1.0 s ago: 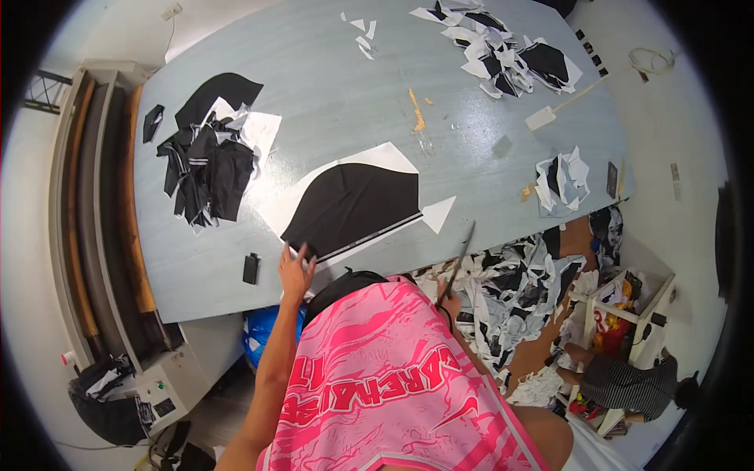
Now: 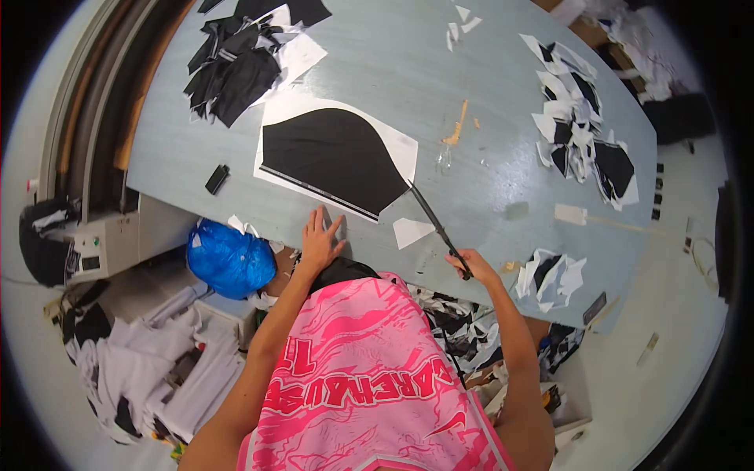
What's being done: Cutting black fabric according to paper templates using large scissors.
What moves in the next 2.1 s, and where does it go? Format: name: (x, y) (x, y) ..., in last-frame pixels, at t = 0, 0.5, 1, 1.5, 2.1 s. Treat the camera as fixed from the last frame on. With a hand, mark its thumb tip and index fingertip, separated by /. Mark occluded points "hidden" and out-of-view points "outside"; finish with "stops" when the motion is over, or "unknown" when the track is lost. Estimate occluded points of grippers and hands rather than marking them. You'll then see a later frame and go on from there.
large black scissors: (441, 232) (434, 226) (431, 225) (421, 214) (405, 194)
right hand: (445, 258)/(456, 268) (438, 252)/(453, 261) (431, 249)/(445, 260) (419, 238)/(433, 252) (403, 218)/(413, 234)

